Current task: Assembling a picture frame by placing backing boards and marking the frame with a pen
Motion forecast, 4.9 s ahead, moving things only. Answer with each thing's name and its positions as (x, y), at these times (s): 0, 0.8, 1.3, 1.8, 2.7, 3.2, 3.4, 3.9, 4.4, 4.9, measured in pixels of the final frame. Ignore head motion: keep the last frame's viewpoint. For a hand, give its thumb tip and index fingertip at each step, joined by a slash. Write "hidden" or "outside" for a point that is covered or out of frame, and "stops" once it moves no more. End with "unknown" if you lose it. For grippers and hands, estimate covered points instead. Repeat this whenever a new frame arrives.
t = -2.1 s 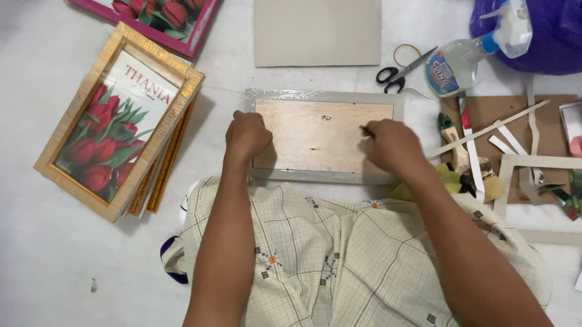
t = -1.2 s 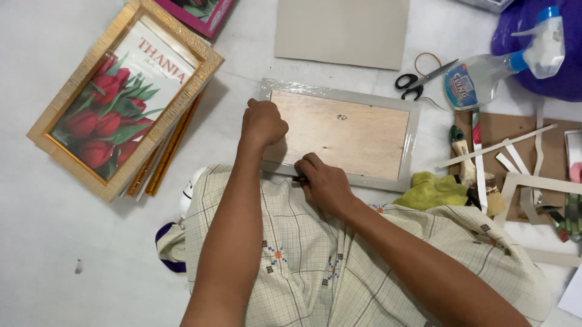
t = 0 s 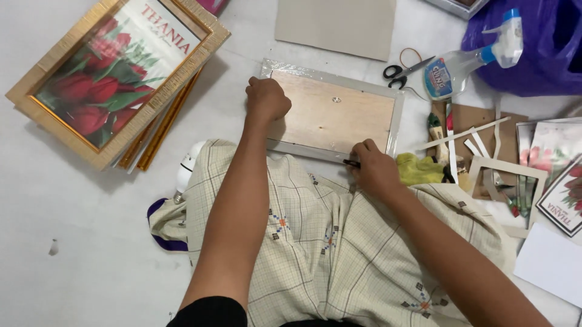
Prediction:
light plywood backing board: (330, 116) (330, 116) (330, 116) (330, 116) (334, 117) (336, 114) (340, 111) (342, 110) (360, 80) (323, 16)
black pen-like tool: (354, 163) (351, 153) (346, 149) (409, 125) (403, 127) (403, 127) (405, 126) (401, 116) (443, 93) (450, 86)
left hand: (279, 103)/(270, 97) (279, 103)/(270, 96) (280, 103)/(270, 95) (281, 101)/(272, 90) (279, 85)/(274, 84) (293, 72)/(289, 76) (296, 71)/(297, 74) (309, 67)/(305, 68) (286, 44)/(288, 48) (265, 47)/(262, 43)
right hand: (355, 171)/(355, 156) (348, 159)/(338, 138) (351, 155)/(338, 147) (396, 129)/(399, 147) (397, 132)/(399, 145) (397, 131)/(399, 144) (397, 130)/(401, 145) (395, 116)/(396, 122) (430, 92)/(428, 94) (442, 82)/(439, 86)

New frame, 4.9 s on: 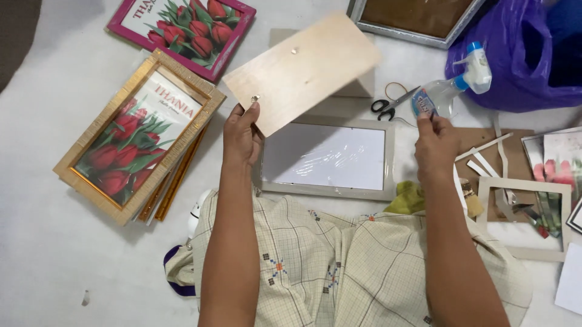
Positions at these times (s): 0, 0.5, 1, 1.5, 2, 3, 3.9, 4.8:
light plywood backing board: (302, 74) (275, 57) (270, 58) (283, 49) (281, 45) (277, 50) (288, 55) (288, 55)
black pen-like tool: (433, 118) (397, 133) (388, 137) (395, 136) (409, 145) hidden (402, 142) (402, 142)
left hand: (255, 104)/(254, 100) (252, 100)/(250, 95) (256, 101)/(253, 94) (263, 92)/(259, 86) (264, 94)/(261, 87) (271, 100)/(238, 97) (307, 168)/(291, 136) (304, 154)/(295, 131)
right hand: (424, 115)/(424, 119) (390, 130)/(398, 126) (391, 134)/(393, 128) (399, 141)/(401, 134) (408, 149)/(414, 139) (356, 167)/(376, 136) (364, 172)/(373, 141) (356, 166)/(357, 148)

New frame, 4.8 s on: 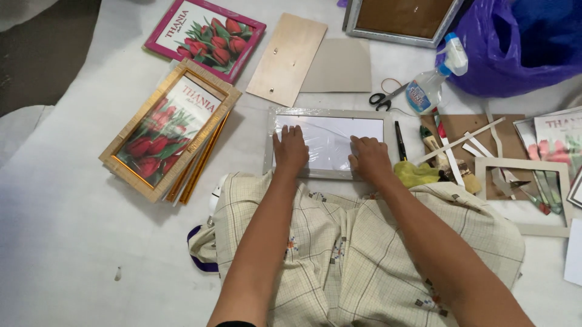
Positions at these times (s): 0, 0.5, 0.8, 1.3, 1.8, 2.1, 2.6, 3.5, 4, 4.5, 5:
clear plastic film: (326, 145) (326, 145) (332, 147) (323, 133) (313, 130) (249, 118) (229, 124) (243, 121) stops
left hand: (305, 147)/(296, 127) (309, 149)/(301, 126) (320, 153)/(311, 125) (337, 154)/(324, 148) (313, 133)/(310, 131) (237, 119)/(232, 118) (198, 124)/(186, 118) (318, 150)/(307, 123) (317, 160)/(291, 133) (319, 159)/(285, 137) (319, 161)/(285, 136)
right hand: (351, 155)/(352, 139) (358, 150)/(356, 149) (351, 157)/(363, 143) (358, 136)/(358, 139) (351, 111)/(350, 116) (349, 128)/(352, 127) (351, 145)/(360, 133) (358, 156)/(365, 135) (353, 153)/(369, 140) (343, 162)/(365, 156) (340, 161)/(368, 149)

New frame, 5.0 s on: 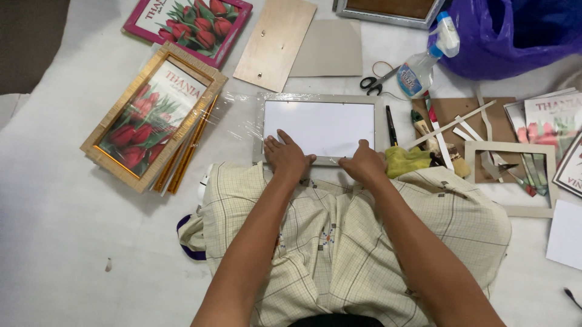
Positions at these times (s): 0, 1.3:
white paper insert sheet: (319, 129) (324, 111)
left hand: (314, 156)/(278, 131) (303, 127)/(308, 120)
right hand: (336, 156)/(364, 143) (389, 109)/(401, 111)

